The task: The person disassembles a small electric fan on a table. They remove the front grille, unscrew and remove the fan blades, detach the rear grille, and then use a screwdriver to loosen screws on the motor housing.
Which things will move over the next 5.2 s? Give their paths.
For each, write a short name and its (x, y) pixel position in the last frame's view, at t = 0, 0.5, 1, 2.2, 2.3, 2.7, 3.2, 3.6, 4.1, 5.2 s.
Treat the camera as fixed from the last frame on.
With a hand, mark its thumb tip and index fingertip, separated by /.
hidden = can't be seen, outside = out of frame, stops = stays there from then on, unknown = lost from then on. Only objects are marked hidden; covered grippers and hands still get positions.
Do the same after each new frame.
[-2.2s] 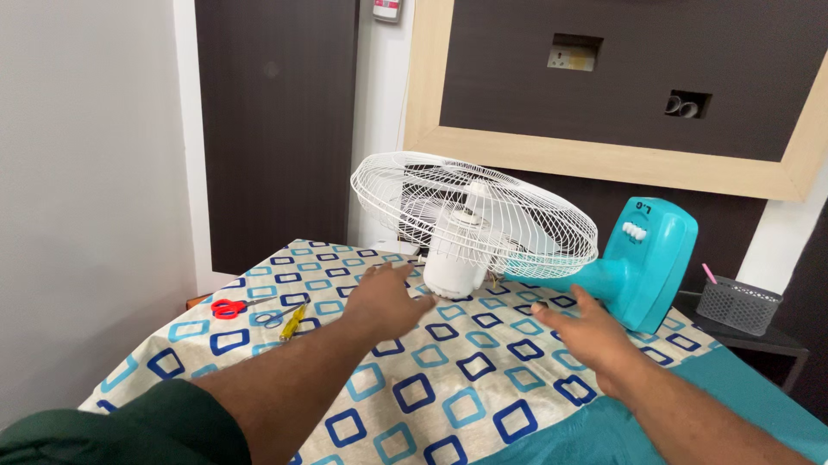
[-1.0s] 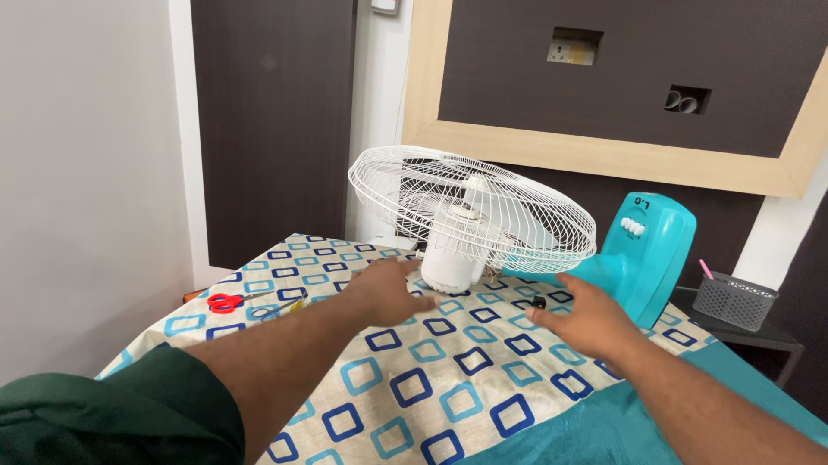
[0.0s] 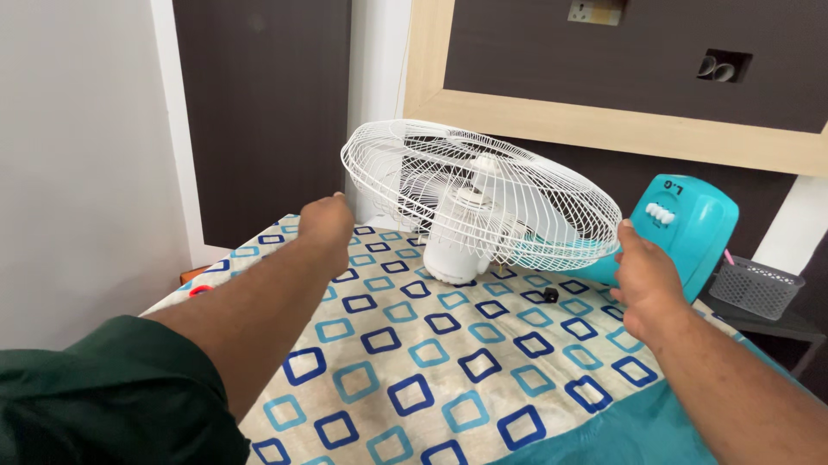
white front fan grille: (481, 172) (481, 172) (480, 175) (479, 176) (478, 176) (480, 176) (480, 171) (383, 179) stops
yellow screwdriver: (270, 319) (270, 319) (270, 319) (270, 319) (270, 319) (270, 319) (270, 319) (270, 319) (270, 319) (237, 309)
left hand: (352, 200)/(347, 204) (323, 119)/(317, 145) (351, 117)/(366, 136) (356, 114)/(366, 138) (357, 115)/(369, 138) (352, 116)/(367, 135) (358, 124)/(366, 141) (334, 144)/(322, 157) (207, 255)/(202, 263) (278, 337)/(257, 336)
right hand: (626, 224)/(623, 241) (631, 202)/(617, 212) (620, 196)/(584, 203) (630, 178)/(606, 201) (626, 178)/(601, 198) (620, 188)/(588, 195) (626, 180)/(628, 198) (593, 130)/(608, 127) (416, 144)/(399, 139) (309, 352)/(312, 321)

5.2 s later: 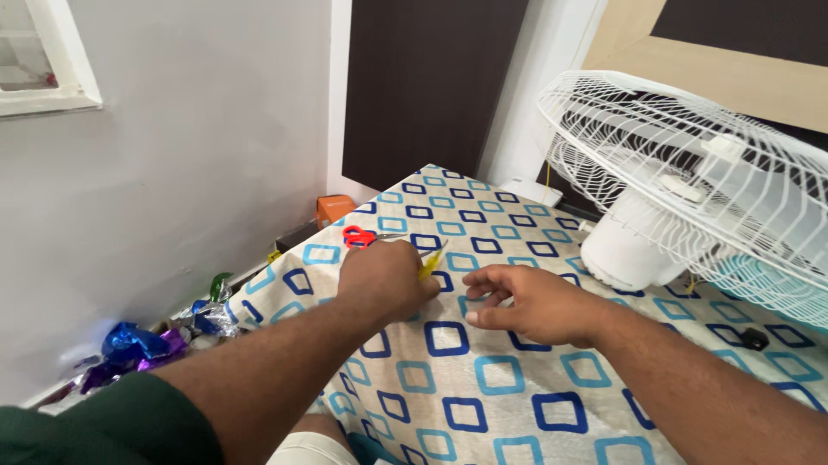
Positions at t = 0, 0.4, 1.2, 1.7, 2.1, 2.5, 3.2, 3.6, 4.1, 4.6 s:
white front fan grille: (718, 155) (718, 155) (718, 155) outside outside outside outside outside outside (792, 36)
white rear fan grille: (686, 213) (686, 213) (686, 213) (686, 213) (686, 213) (686, 213) (686, 232) (700, 238) (695, 216) (690, 200)
yellow screwdriver: (431, 262) (559, 275) outside outside outside outside outside outside outside outside
left hand: (434, 292)/(409, 284) (530, 321)/(523, 300) (751, 268)/(747, 208) (759, 293)/(690, 225) (805, 244)/(736, 189) (720, 241)/(795, 137) (699, 227)/(797, 142) (734, 227)/(827, 137) (734, 154)/(792, 102) (616, 17)/outside
right hand: (469, 319)/(467, 284) (518, 259)/(496, 277) outside outside outside outside outside outside outside outside

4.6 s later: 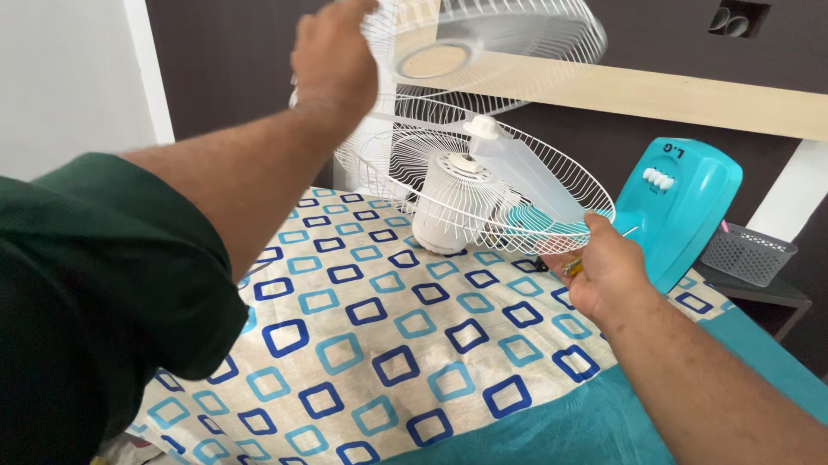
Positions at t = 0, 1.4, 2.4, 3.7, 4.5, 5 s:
white front fan grille: (453, 45) (258, 182) (293, 224) (294, 222) (292, 228) (274, 229)
yellow screwdriver: (577, 266) (418, 312) (339, 267) (309, 267) (324, 284) (437, 317)
red-handled scissors: (179, 270) (179, 270) (179, 270) hidden hidden (135, 377)
small steel scissors: (222, 284) (222, 284) (222, 284) (222, 284) (192, 341) (194, 365)
left hand: (347, 37)/(371, 5) (128, 236)/(157, 234) (114, 260)/(129, 272) (231, 342)/(223, 301) (161, 343)/(180, 335) (161, 372)/(162, 363)
right hand: (592, 216)/(573, 226) (391, 263)/(396, 272) (296, 283)/(323, 259) (283, 279)/(301, 272) (291, 302)/(308, 276) (404, 341)/(424, 330)

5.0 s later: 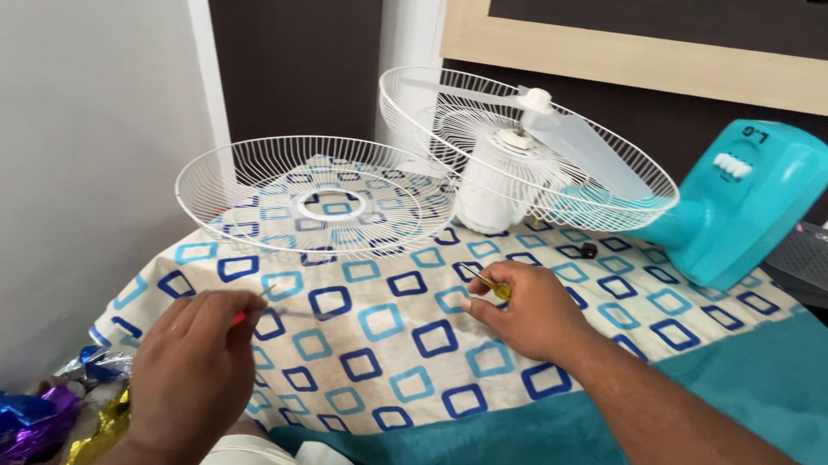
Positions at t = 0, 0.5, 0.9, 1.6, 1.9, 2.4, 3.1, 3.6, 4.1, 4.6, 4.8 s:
white front fan grille: (323, 198) (323, 198) (323, 198) (323, 198) (323, 198) (310, 201) (316, 205) (322, 199) (322, 183) (307, 202) (310, 207)
yellow screwdriver: (498, 288) (772, 328) outside outside outside (740, 308) (732, 324) (720, 315) (673, 280) (651, 280) (655, 286)
red-handled scissors: (242, 316) (544, 298) (707, 310) (791, 338) (749, 340) stops
small steel scissors: (287, 311) (563, 315) (712, 297) hidden hidden hidden hidden hidden (774, 341) stops
left hand: (257, 316)/(259, 309) (540, 301)/(536, 300) (683, 294)/(689, 304) (767, 310)/(757, 265) (648, 310)/(646, 293) (407, 262)/(394, 234) (375, 261)/(379, 259) (384, 253)/(381, 253) (376, 234)/(369, 238) (372, 253)/(369, 253) (375, 267)/(365, 267)
right hand: (465, 308)/(483, 299) (631, 308)/(632, 312) outside/(823, 342) (812, 316)/(806, 338) (687, 331)/(714, 298) (716, 336)/(729, 338) (727, 344)/(743, 346) (700, 338)/(725, 343) (642, 307)/(659, 308) (618, 305)/(635, 302) (630, 308)/(648, 287)

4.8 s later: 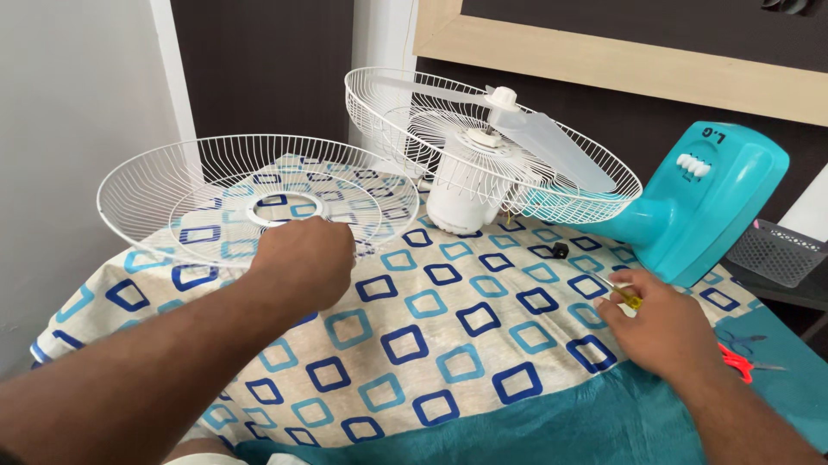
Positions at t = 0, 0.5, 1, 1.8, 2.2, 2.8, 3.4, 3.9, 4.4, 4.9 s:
white rear fan grille: (488, 147) (488, 147) (488, 147) (486, 151) (496, 164) (500, 176) stops
yellow screwdriver: (627, 297) (739, 317) (723, 315) (723, 315) (723, 315) (723, 315) (723, 315) hidden hidden hidden
translucent three-blade fan propeller: (505, 115) (505, 115) (505, 115) (505, 115) (505, 115) (505, 115) (527, 160) (531, 170) stops
white blade cap nut: (503, 97) (503, 97) (503, 97) (503, 97) (503, 97) (503, 97) (503, 97) (528, 162) stops
left hand: (340, 267)/(331, 266) (391, 285)/(358, 256) (439, 273)/(430, 230) (380, 139)/(363, 122) (385, 196)/(367, 132) (385, 208)/(373, 172) (477, 178)/(479, 123) (526, 200)/(503, 147) (518, 201)/(509, 154) (516, 201)/(513, 136)
right hand: (605, 304)/(622, 282) (720, 332)/(727, 310) (698, 304)/(736, 299) (598, 214)/(623, 188) (588, 275)/(631, 221) (568, 316)/(620, 251) (576, 232)/(602, 205) (528, 145)/(557, 178) (522, 146)/(557, 175) (520, 157)/(553, 162)

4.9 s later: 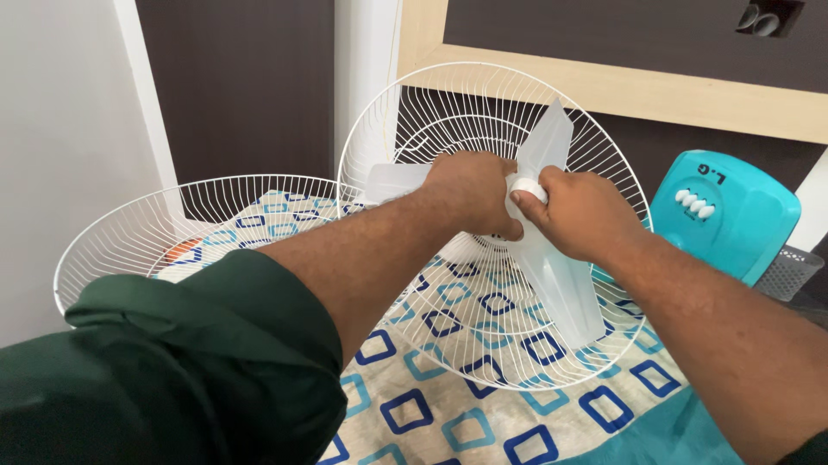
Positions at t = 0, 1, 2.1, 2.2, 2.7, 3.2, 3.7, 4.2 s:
left hand: (515, 243)/(509, 175) (520, 242)/(511, 168) (520, 241)/(503, 166) stops
right hand: (517, 197)/(551, 200) (523, 186)/(552, 216) (531, 215)/(527, 176) (527, 208)/(532, 180) (526, 211)/(527, 179) (529, 211)/(537, 183) (534, 213)/(553, 193) (526, 220)/(561, 205)

